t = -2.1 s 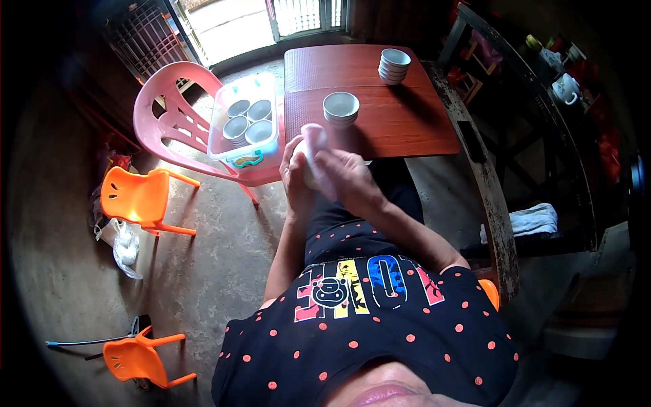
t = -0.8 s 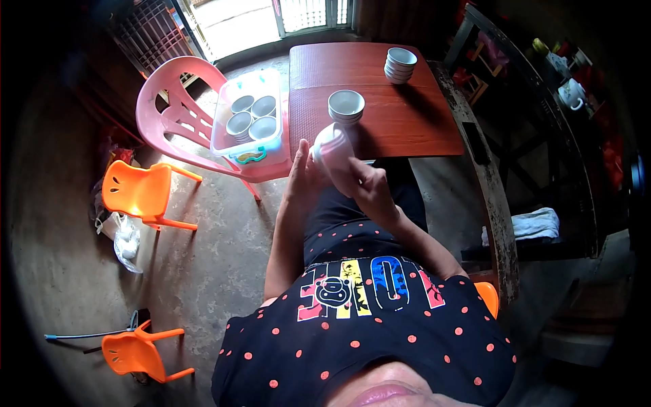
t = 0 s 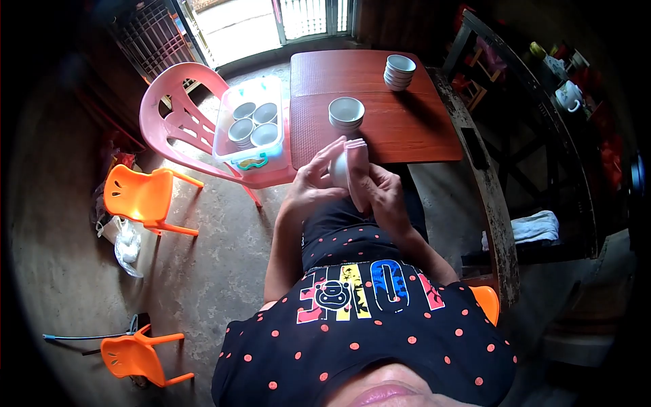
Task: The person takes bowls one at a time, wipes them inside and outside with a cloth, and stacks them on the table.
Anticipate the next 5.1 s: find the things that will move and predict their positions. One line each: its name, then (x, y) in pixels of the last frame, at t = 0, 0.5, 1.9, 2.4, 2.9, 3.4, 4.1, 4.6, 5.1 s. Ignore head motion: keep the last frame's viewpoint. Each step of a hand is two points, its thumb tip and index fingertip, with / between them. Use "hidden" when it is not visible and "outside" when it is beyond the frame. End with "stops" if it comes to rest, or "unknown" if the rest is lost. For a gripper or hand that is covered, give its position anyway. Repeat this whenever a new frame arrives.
pink cloth: (357, 171) (365, 171) (362, 163) (364, 154) (374, 147) (404, 132) (337, 188) (358, 161) (361, 150)
white ceramic bowl: (341, 169) (350, 171) (347, 165) (350, 166) (368, 181) (360, 159) (363, 174) (365, 184) (357, 176)
left hand: (348, 196)/(342, 144) (355, 194)/(352, 145) (353, 195)/(349, 144) (351, 179)/(344, 138) (348, 184)/(341, 144) (338, 175)/(351, 154) (345, 185)/(346, 182) (356, 205)/(366, 191) (339, 176)/(349, 168)
right hand: (357, 174)/(348, 172) (361, 176)/(359, 173) (366, 164)/(353, 167) (367, 158)/(354, 165) (388, 151)/(369, 165) (421, 137)/(405, 127) (344, 176)/(343, 166) (363, 153)/(346, 145) (373, 137)/(349, 140)

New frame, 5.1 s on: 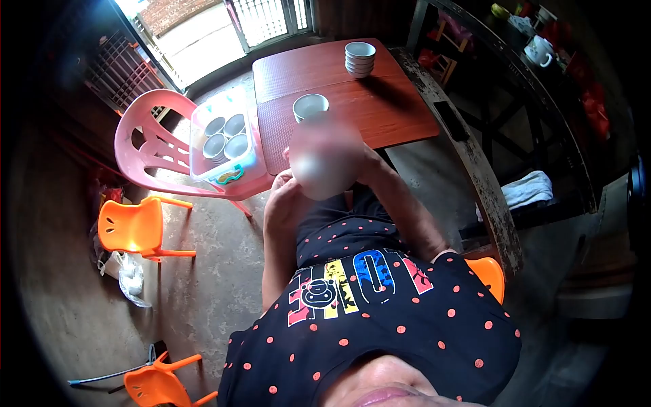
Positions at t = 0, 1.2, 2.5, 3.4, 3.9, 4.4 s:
pink cloth: (320, 146) (304, 140) (306, 141) (312, 135) (330, 129) (285, 168)
white ceramic bowl: (321, 173) (316, 168) (313, 170) (308, 165) (316, 159) hidden
left hand: (304, 176)/(312, 166) (301, 177)/(310, 169) (281, 160)/(304, 152) (290, 177)/(307, 159) (305, 175)/(311, 161) (265, 166)/(289, 149)
right hand: (329, 131)/(307, 138) (303, 162)/(291, 153) (316, 137)/(301, 135) (319, 146)/(308, 135) (338, 131)/(321, 131) (281, 190)/(289, 156)

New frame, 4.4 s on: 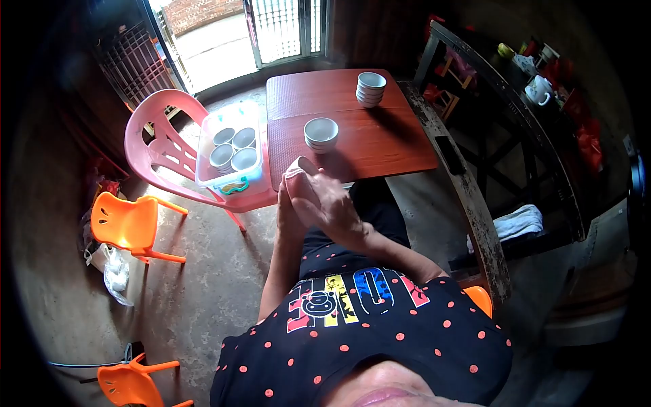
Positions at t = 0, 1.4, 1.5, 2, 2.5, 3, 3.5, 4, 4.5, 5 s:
pink cloth: (301, 183) (302, 210) (305, 186) (303, 196) (304, 192) (294, 200) (321, 178) (306, 195) (309, 194) (303, 201)
white ceramic bowl: hidden (297, 189) (297, 181) (300, 183) (301, 188) (298, 186) (302, 170) (301, 180) (308, 188) (300, 183)
left hand: (278, 179)/(303, 167) (282, 175)/(296, 173) (291, 179)/(298, 167) (288, 181)/(303, 173) (285, 173)/(299, 170) (276, 178)/(288, 171) (271, 172)/(309, 158) (287, 178)/(313, 168) (289, 172)/(307, 173) (283, 173)/(301, 169)
right hand: (295, 203)/(305, 173) (301, 224)/(302, 208) (306, 199)/(299, 199) (306, 209)/(301, 208) (305, 223)/(301, 203) (298, 225)/(297, 211) (315, 202)/(311, 189) (308, 213)/(304, 203) (310, 220)/(302, 204) (305, 220)/(301, 206)

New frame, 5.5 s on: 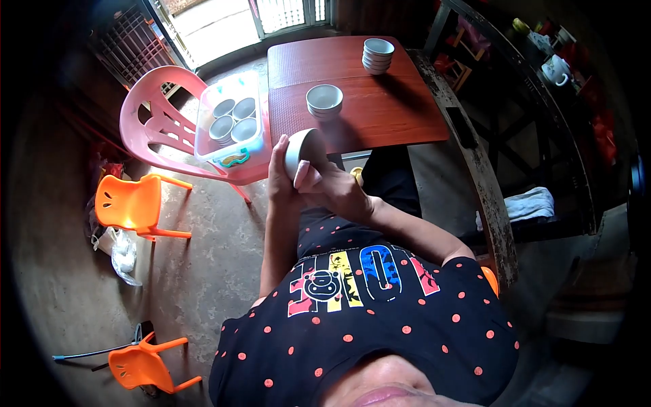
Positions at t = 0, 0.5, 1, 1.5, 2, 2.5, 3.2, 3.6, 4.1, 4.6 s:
pink cloth: (306, 176) (328, 155) (333, 156) (340, 148) (358, 149) (371, 156) (392, 159) (395, 163) (399, 168) (395, 164)
white ceramic bowl: (302, 155) (316, 140) (320, 145) (328, 138) (339, 158) (354, 173) (323, 86) (322, 93) stops
left hand: (278, 142)/(307, 140) (307, 147)/(317, 130) (312, 151)/(316, 133) (327, 154)/(328, 133) (320, 150)/(333, 144) (335, 167)/(343, 166) (335, 95)/(335, 90) (334, 103)/(335, 102) (260, 113)/(257, 110) (223, 134)/(223, 132)
right hand: (305, 194)/(303, 175) (323, 177)/(319, 163) (334, 157)/(323, 152) (345, 150)/(336, 142) (361, 143)/(344, 150) (366, 145)/(353, 152) (401, 144)/(386, 142) (407, 151)/(389, 148) (418, 157)/(401, 150) (414, 153)/(394, 147)

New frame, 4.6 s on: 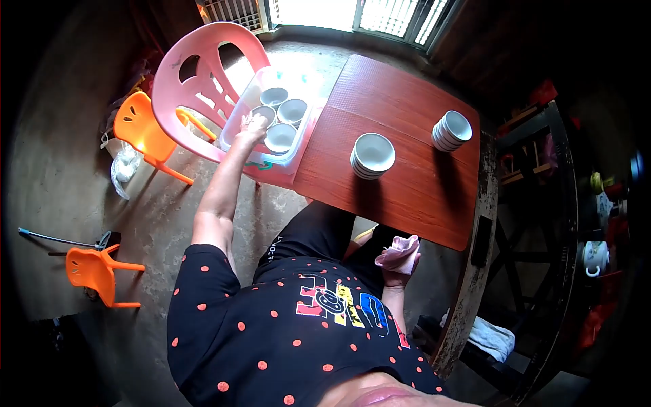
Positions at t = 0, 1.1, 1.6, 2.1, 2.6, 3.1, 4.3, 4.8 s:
pink cloth: (399, 254) (372, 204) (389, 204) (386, 203) (378, 201) (372, 211) (374, 212) (373, 219)
white ceramic bowl: (262, 117) (353, 216) (369, 211) (364, 207) (357, 209) (355, 225) (350, 202) (352, 208)
left hand: (259, 128)/(261, 124) (346, 225)/(349, 215) (360, 222)/(364, 213) (351, 206)/(362, 199) (348, 213)/(362, 208) (348, 239)/(357, 233) (337, 216)/(353, 201) (335, 211)/(354, 201)
right hand: (422, 256)/(409, 238) (373, 196)/(356, 197) (376, 203)/(374, 190) (379, 196)/(375, 183) (375, 197)/(364, 182) (370, 195)/(357, 196) (374, 210)/(374, 193) (371, 212)/(381, 197)

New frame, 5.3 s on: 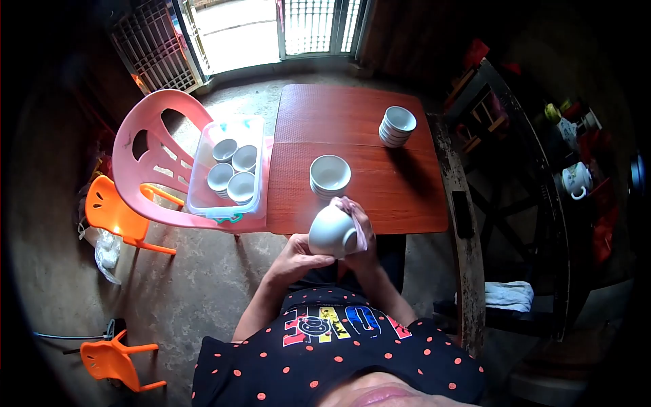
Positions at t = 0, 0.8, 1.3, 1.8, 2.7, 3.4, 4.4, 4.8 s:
pink cloth: (355, 221) (316, 236) (351, 221) (343, 223) (341, 236) (346, 233) (348, 225) (329, 248)
white ceramic bowl: (333, 232) (331, 233) (331, 234) (319, 236) (320, 230) (331, 247) (326, 231) (342, 267)
left hand: (328, 260)/(334, 247) (336, 262)/(338, 247) (335, 263)/(339, 249) (308, 245)/(324, 226) (300, 227)/(319, 217) (325, 256)/(337, 242) (305, 229)/(324, 218) (328, 258)/(341, 242)
right hand: (343, 230)/(341, 208) (324, 245)/(314, 235) (359, 218)/(336, 205) (342, 237)/(328, 224) (337, 242)/(338, 225) (345, 221)/(326, 216) (344, 231)/(341, 209) (337, 242)/(325, 248)

